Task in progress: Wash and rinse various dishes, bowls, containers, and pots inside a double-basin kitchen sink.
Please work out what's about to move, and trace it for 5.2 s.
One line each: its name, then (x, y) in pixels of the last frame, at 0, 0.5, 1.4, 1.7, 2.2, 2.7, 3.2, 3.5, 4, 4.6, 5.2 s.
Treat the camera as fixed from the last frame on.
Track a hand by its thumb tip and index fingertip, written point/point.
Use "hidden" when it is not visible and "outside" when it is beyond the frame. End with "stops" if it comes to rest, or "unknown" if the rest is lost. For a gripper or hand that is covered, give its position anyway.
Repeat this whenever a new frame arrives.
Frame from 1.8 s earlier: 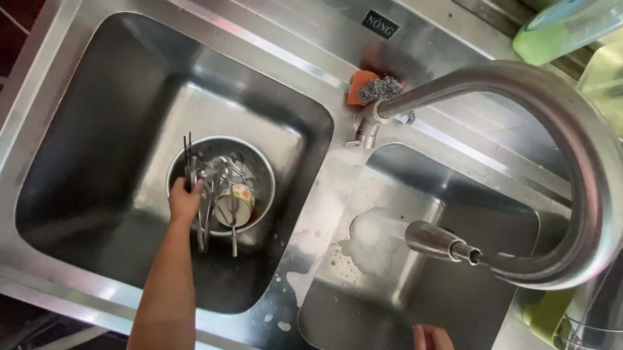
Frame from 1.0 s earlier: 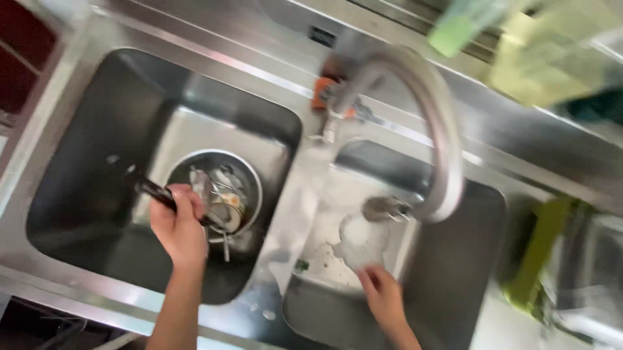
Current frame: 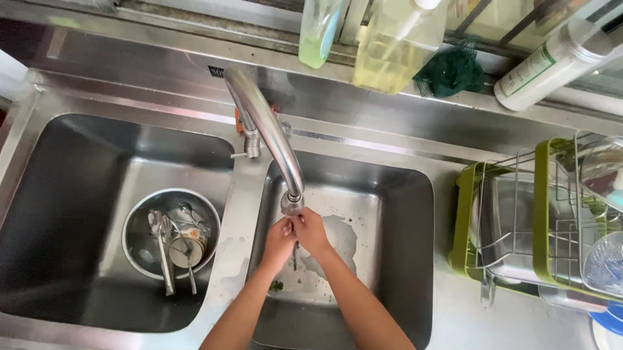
black chopsticks: (294, 243) hidden hidden hidden (289, 207) (316, 248) (487, 313) (487, 284) (487, 277) (475, 289) (475, 289)
large steel serving spoons: (163, 250) (163, 250) (163, 250) (163, 250) (163, 250) (163, 250) (163, 250) (163, 250) (163, 250) (169, 245) (295, 249)
left hand: (300, 230)/(303, 222) (298, 209)/(304, 207) (304, 188)/(300, 175) (326, 187)/(307, 166) (272, 181)/(282, 195) (315, 244)/(315, 247) (299, 284)/(297, 287) (301, 286)/(300, 288) (177, 242)/(160, 250) (170, 246)/(168, 246) (299, 257)/(296, 251)
right hand: (292, 218)/(287, 214) (301, 206)/(290, 210) (299, 191)/(291, 190) (301, 190)/(296, 188) (325, 204)/(317, 208) (324, 270)/(329, 270) (476, 349)/outside (480, 301)/(486, 317) (479, 299)/(518, 293) (360, 271)/(364, 261) (297, 214)/(296, 214)

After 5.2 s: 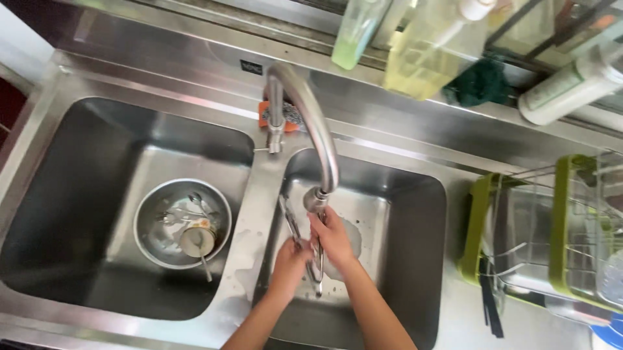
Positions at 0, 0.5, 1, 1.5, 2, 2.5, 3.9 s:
large steel serving spoons: (308, 248) (317, 245) (329, 255) (316, 242) (302, 223) (314, 208) (330, 228)
left hand: (309, 256)/(307, 251) (309, 221)/(312, 219) (313, 212)/(311, 211) (309, 218)/(303, 221) (301, 232)/(303, 231) (318, 193)/(316, 192) (335, 215)/(331, 206)
right hand: (311, 214)/(309, 214) (316, 220)/(309, 220) (330, 221)/(326, 229) (314, 205)/(314, 195) (293, 199)/(292, 196) (311, 222)/(309, 220) (325, 216)/(312, 216)

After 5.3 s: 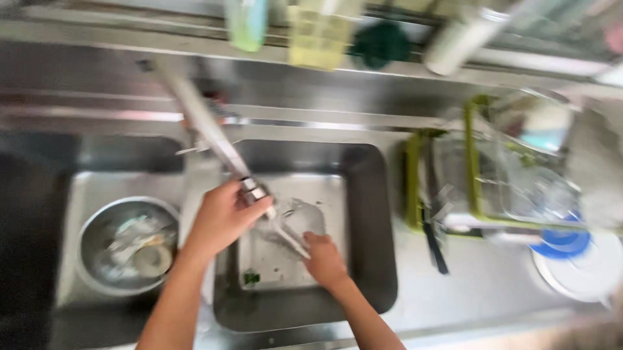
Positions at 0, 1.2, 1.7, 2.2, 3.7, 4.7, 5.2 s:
small steel spoons and forks: (134, 238) (134, 238) (134, 238) (134, 238) (131, 250) (256, 232) (249, 232)
left hand: (270, 201)/(258, 196) (249, 206)/(236, 197) (127, 277)/(131, 278) (166, 269)/(156, 272) (152, 249)/(156, 255) (244, 203)/(257, 215) (253, 210)/(255, 211)
right hand: (308, 258)/(306, 235) (554, 231)/(541, 226) unknown

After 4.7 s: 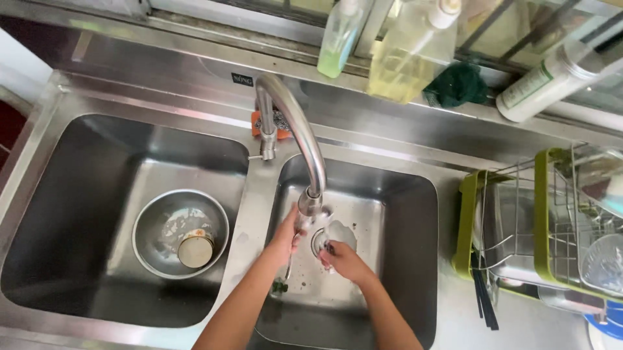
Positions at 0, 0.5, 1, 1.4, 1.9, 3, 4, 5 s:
small steel spoons and forks: (308, 238) (298, 237) (303, 246) (300, 256) (299, 239) (299, 237) (296, 227) (290, 206)
left hand: (297, 208)/(306, 222) (302, 216)/(303, 217) (298, 212)/(309, 220) (308, 223)/(309, 223) (306, 206)/(309, 201) (302, 216)/(301, 208) (297, 215)/(294, 222) (293, 186)/(292, 188)
right hand: (319, 254)/(322, 259) (309, 253)/(312, 249) (301, 210)/(298, 204) (309, 204)/(299, 212) (309, 210)/(300, 215) (301, 224)/(301, 216) (302, 210)/(297, 213) (302, 217)/(294, 211)

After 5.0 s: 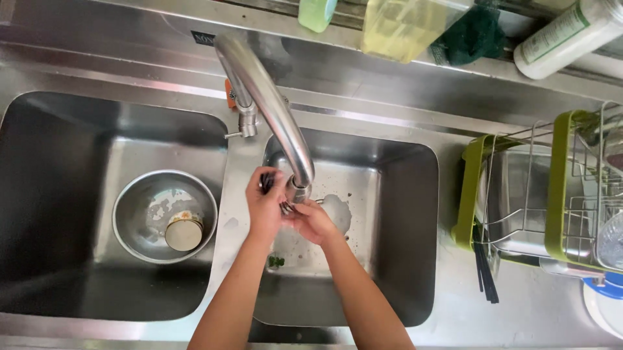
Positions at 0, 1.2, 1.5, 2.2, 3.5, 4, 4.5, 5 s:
small steel spoons and forks: (280, 196) (298, 205) (319, 220) hidden hidden hidden hidden hidden
white cup with red spots: (183, 235) (183, 235) (183, 235) hidden (182, 235) (205, 241) (297, 218) (297, 192)
cream cup with orange pattern: (185, 223) (185, 223) (185, 223) (185, 223) (179, 222) (218, 224) (325, 243) (247, 276)
left hand: (282, 175)/(281, 176) (318, 203)/(315, 194) (313, 237)/(301, 217) (287, 279)/(286, 273) (174, 227)/(164, 218) (208, 230)/(205, 213) (282, 225)/(290, 202) (280, 195)/(282, 184)
right hand: (295, 205)/(286, 199) (287, 217)/(289, 206) (309, 227)/(313, 223) (573, 257)/(588, 259) (408, 307)/(413, 305) (258, 256)/(253, 230) (339, 236)/(325, 225) (261, 255)/(258, 249)

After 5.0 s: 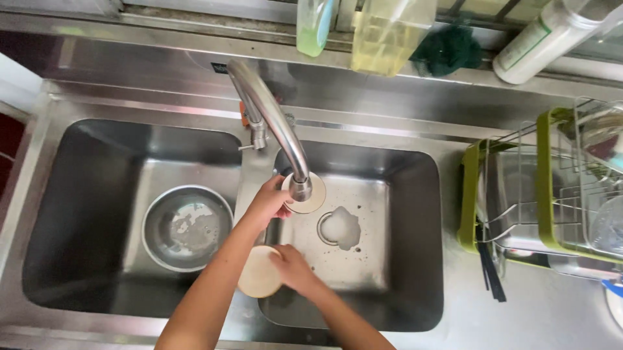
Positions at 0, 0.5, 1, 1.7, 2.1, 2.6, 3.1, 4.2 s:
white cup with red spots: (304, 193) (293, 196) (307, 214) (288, 203) (304, 204) (304, 210) (313, 199) (312, 211)
cream cup with orange pattern: (260, 271) (229, 262) stops
left hand: (289, 198)/(292, 188) (280, 206)/(287, 199) (296, 205)/(291, 209) (286, 190)/(292, 188) (291, 187)/(297, 189) (294, 185)/(304, 189) (326, 213)/(321, 197) (311, 210)/(314, 208)
right hand: (273, 255)/(271, 250) (270, 247)/(268, 242) (325, 198)/(303, 196) (281, 200)/(279, 188) (309, 205)/(312, 183) (310, 210)/(322, 205) (333, 188)/(303, 189) (326, 192)/(322, 191)

